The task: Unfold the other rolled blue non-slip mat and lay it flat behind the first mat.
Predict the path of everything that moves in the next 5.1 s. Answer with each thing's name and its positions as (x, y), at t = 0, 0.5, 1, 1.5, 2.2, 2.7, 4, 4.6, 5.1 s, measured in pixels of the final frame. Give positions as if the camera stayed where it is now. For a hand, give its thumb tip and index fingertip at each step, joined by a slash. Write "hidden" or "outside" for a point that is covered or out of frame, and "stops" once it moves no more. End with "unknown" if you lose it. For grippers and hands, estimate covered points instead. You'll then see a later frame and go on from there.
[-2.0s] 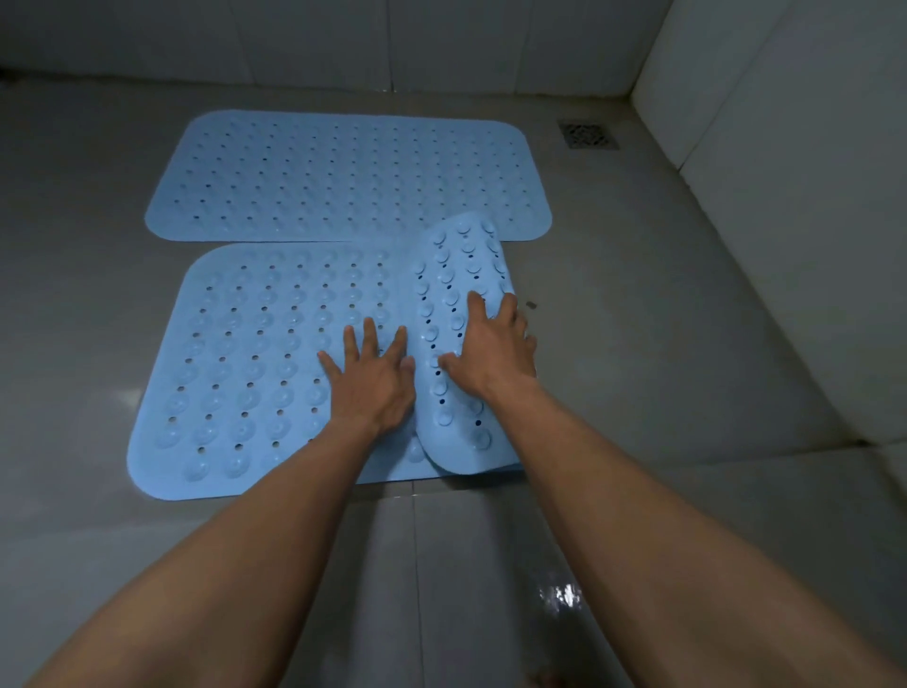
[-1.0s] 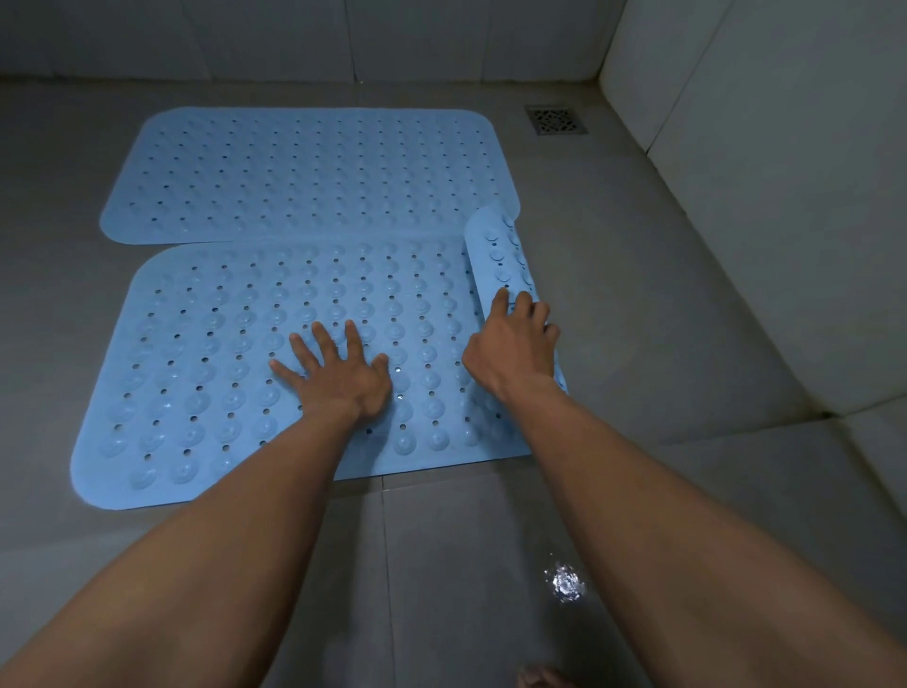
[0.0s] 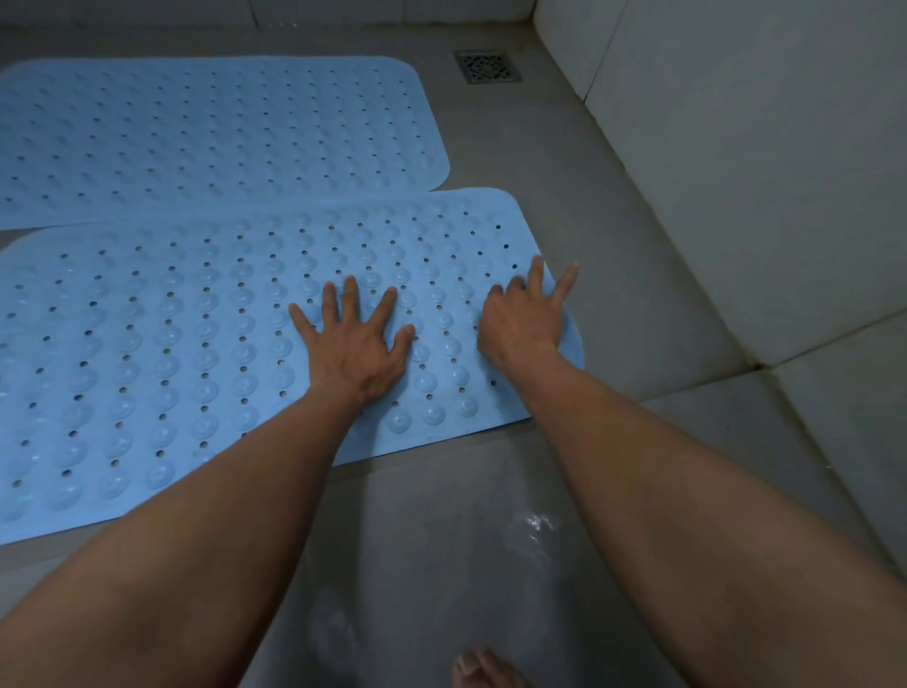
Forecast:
blue non-slip bath mat: (262, 345) (259, 342) (214, 332) stops
left hand: (410, 324)/(389, 285) (350, 321)/(296, 279) (262, 337)/(200, 298) (111, 326)/(57, 300) (53, 321)/outside (55, 323)/outside (32, 270)/(3, 236) (38, 262)/(10, 229) (275, 231)/(263, 200)
right hand: (495, 323)/(507, 305) (451, 324)/(473, 282) (401, 331)/(425, 288) (297, 302)/(330, 256) (271, 313)/(307, 265) (272, 313)/(303, 264) (67, 268)/(83, 226) (117, 260)/(116, 216) (328, 243)/(355, 202)

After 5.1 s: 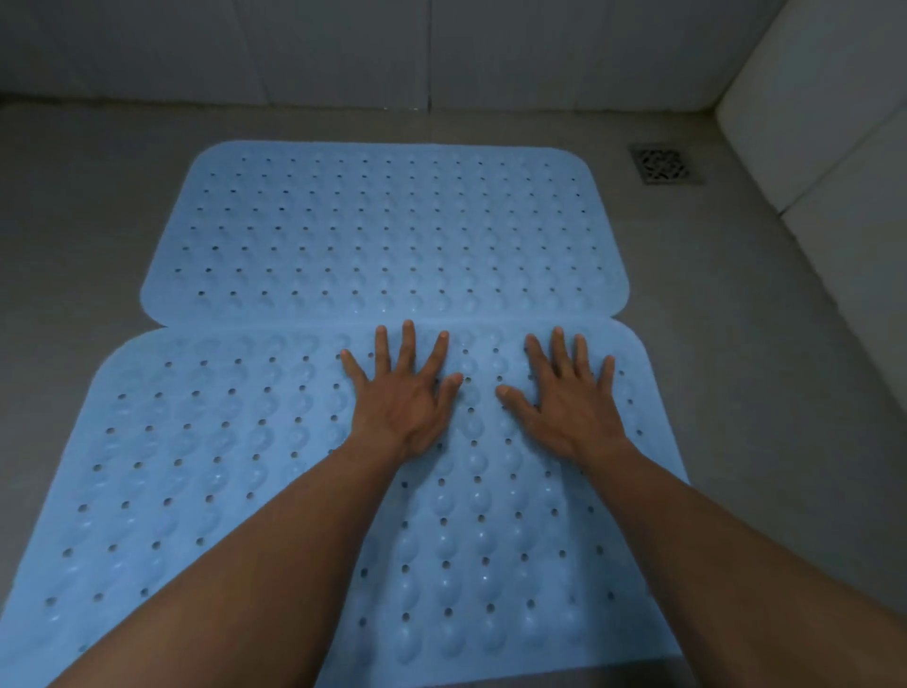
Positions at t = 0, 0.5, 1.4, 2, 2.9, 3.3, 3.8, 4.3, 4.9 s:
left hand: (458, 371)/(443, 328) (488, 379)/(465, 331) (475, 377)/(450, 330) (235, 515)/(215, 455) (238, 518)/(216, 459) (331, 516)/(298, 452) (523, 490)/(497, 429) (524, 487)/(497, 428) (509, 465)/(484, 409)
right hand: (505, 384)/(533, 334) (508, 384)/(526, 337) (508, 381)/(531, 335) (284, 517)/(318, 449) (285, 527)/(293, 464) (424, 501)/(421, 437) (562, 484)/(578, 430) (559, 484)/(579, 429) (576, 460)/(594, 404)

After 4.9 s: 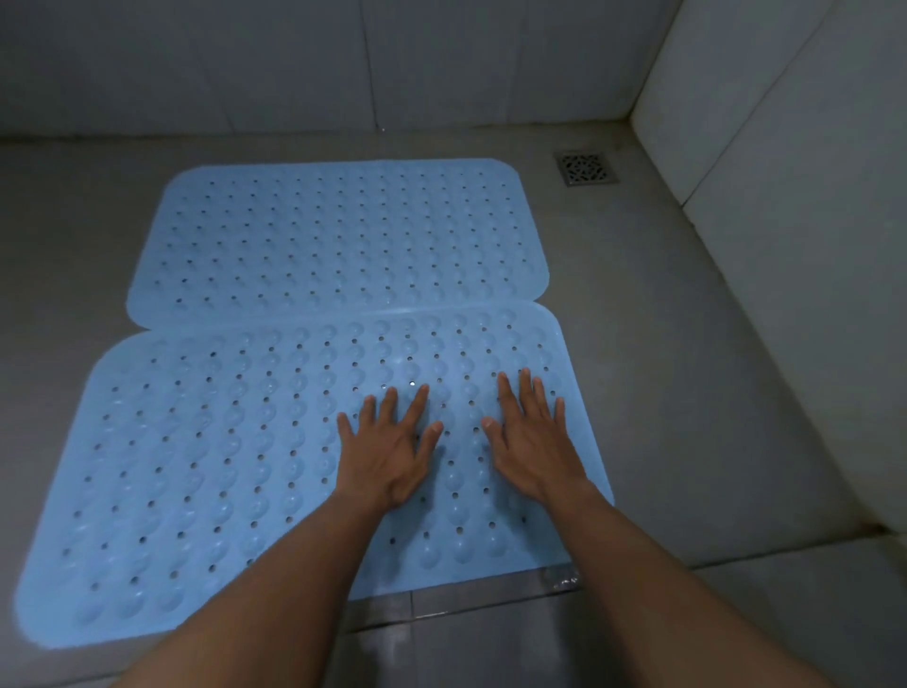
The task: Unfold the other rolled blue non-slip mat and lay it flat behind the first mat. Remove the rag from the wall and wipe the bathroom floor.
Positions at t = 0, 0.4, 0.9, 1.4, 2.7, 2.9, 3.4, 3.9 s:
left hand: (436, 420)/(419, 380) (441, 260)/(430, 209) unknown
right hand: (490, 414)/(506, 371) (514, 272)/(534, 220) unknown

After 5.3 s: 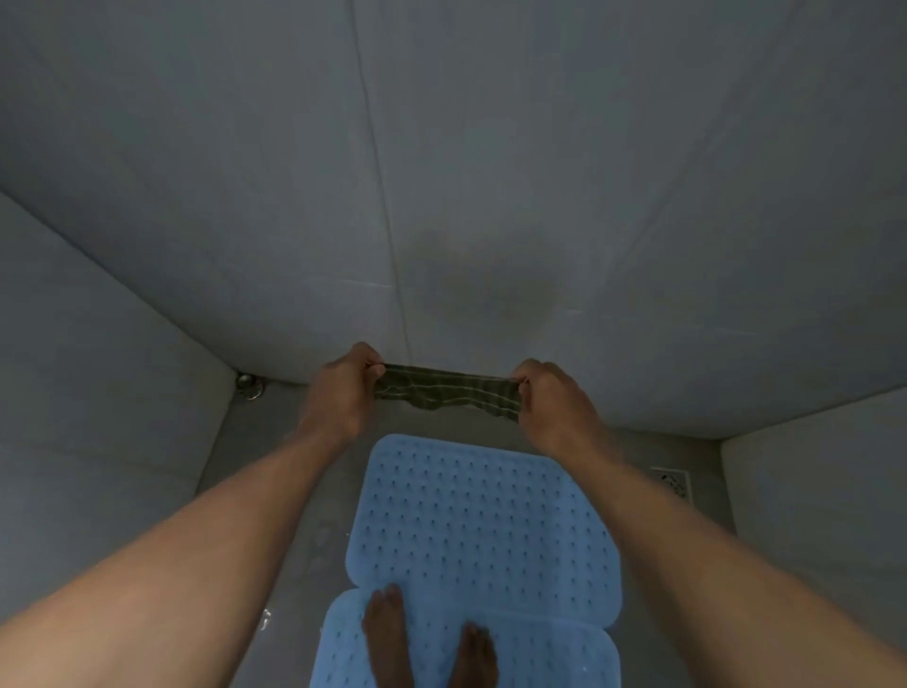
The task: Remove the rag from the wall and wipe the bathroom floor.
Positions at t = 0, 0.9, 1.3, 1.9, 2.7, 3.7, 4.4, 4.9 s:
green plaid rag: (448, 390) (431, 434) (429, 446) (426, 427) (447, 425) (471, 430) (528, 436) (561, 440)
left hand: (374, 364)/(376, 372) (395, 416)/(398, 420) (396, 416)/(398, 420) (414, 419)/(407, 414) (443, 424)/(429, 403) (468, 429)/(457, 407) (525, 437)/(513, 415) (559, 444)/(548, 420)
right hand: (527, 389)/(512, 384) (467, 432)/(459, 430) (461, 437)/(454, 436) (438, 427)/(438, 419) (455, 432)/(457, 410) (478, 436)/(484, 415) (536, 443)/(542, 421) (570, 446)/(578, 426)

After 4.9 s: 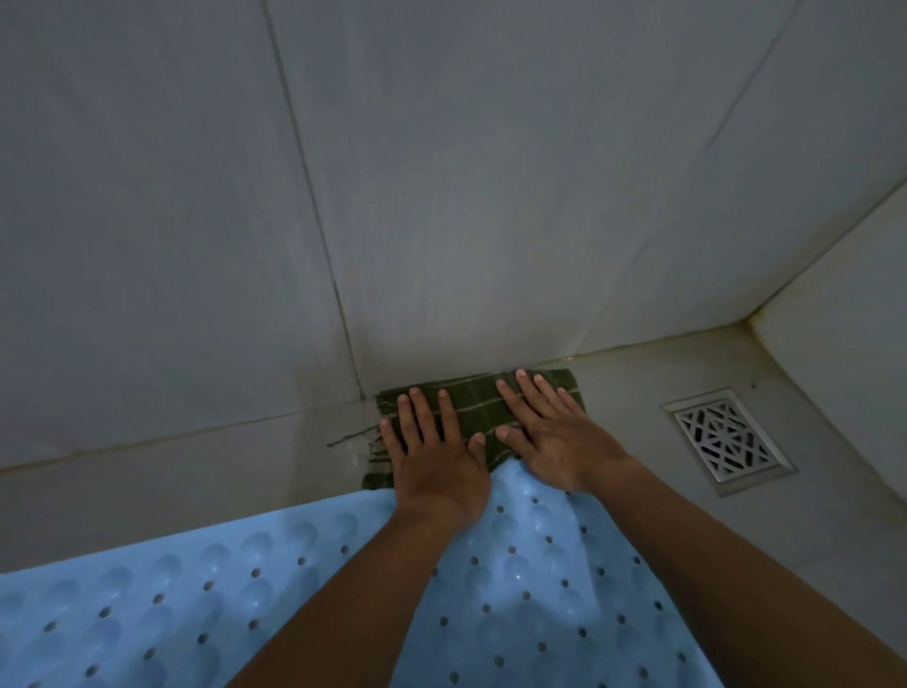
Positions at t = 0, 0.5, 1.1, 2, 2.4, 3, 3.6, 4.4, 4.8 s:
green plaid rag: (478, 418) (542, 408) (611, 430) (622, 436) (680, 481) (757, 534) (753, 528) (774, 539) (838, 585)
left hand: (475, 427)/(435, 386) (541, 420)/(510, 375) (601, 418)/(603, 379) (603, 423)/(617, 382) (663, 471)/(664, 417) (742, 526)/(714, 463) (742, 525)/(714, 462) (759, 535)/(719, 474) (835, 591)/(774, 527)
right hand: (500, 425)/(502, 376) (561, 411)/(571, 369) (631, 464)/(655, 426) (641, 465)/(666, 430) (708, 517)/(726, 473) (794, 562)/(811, 512) (788, 556)/(800, 508) (816, 567)/(809, 507) (883, 605)/(861, 533)

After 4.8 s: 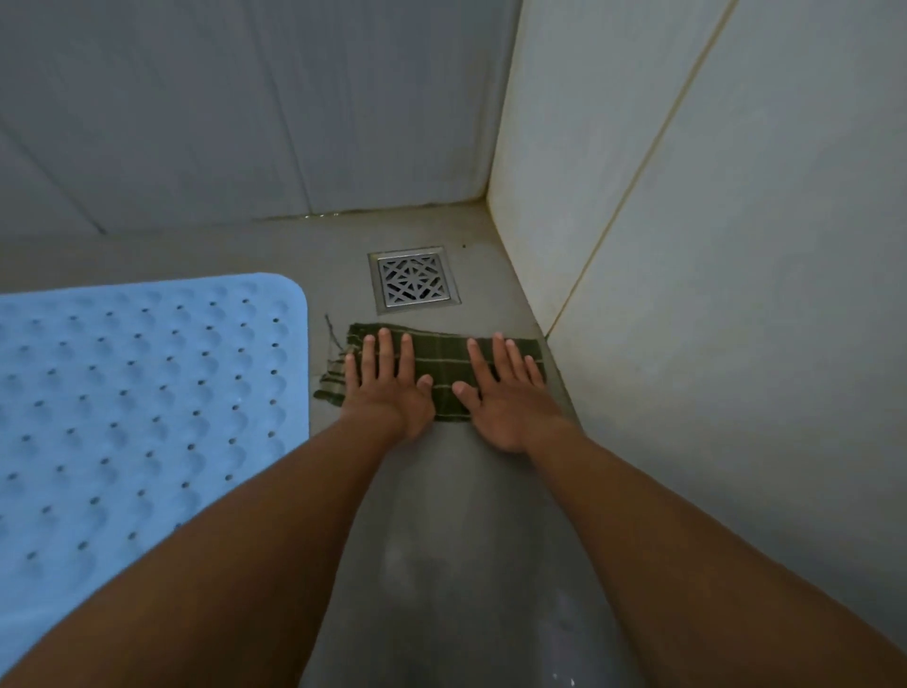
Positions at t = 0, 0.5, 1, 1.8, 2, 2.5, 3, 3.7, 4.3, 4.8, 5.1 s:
green plaid rag: (439, 372) (441, 375) (437, 419) (452, 567) (454, 605) (445, 686) (444, 686) outside outside outside outside
left hand: (429, 372)/(405, 331) (426, 378)/(401, 336) (425, 426)/(393, 381) (441, 579)/(396, 519) (439, 620)/(393, 556) outside/(377, 634) outside/(379, 628) outside outside outside outside
right hand: (458, 381)/(474, 337) (455, 383)/(467, 338) (458, 429)/(464, 379) (482, 581)/(481, 510) (481, 621)/(476, 546) outside/(470, 617) outside/(471, 607) outside outside outside outside

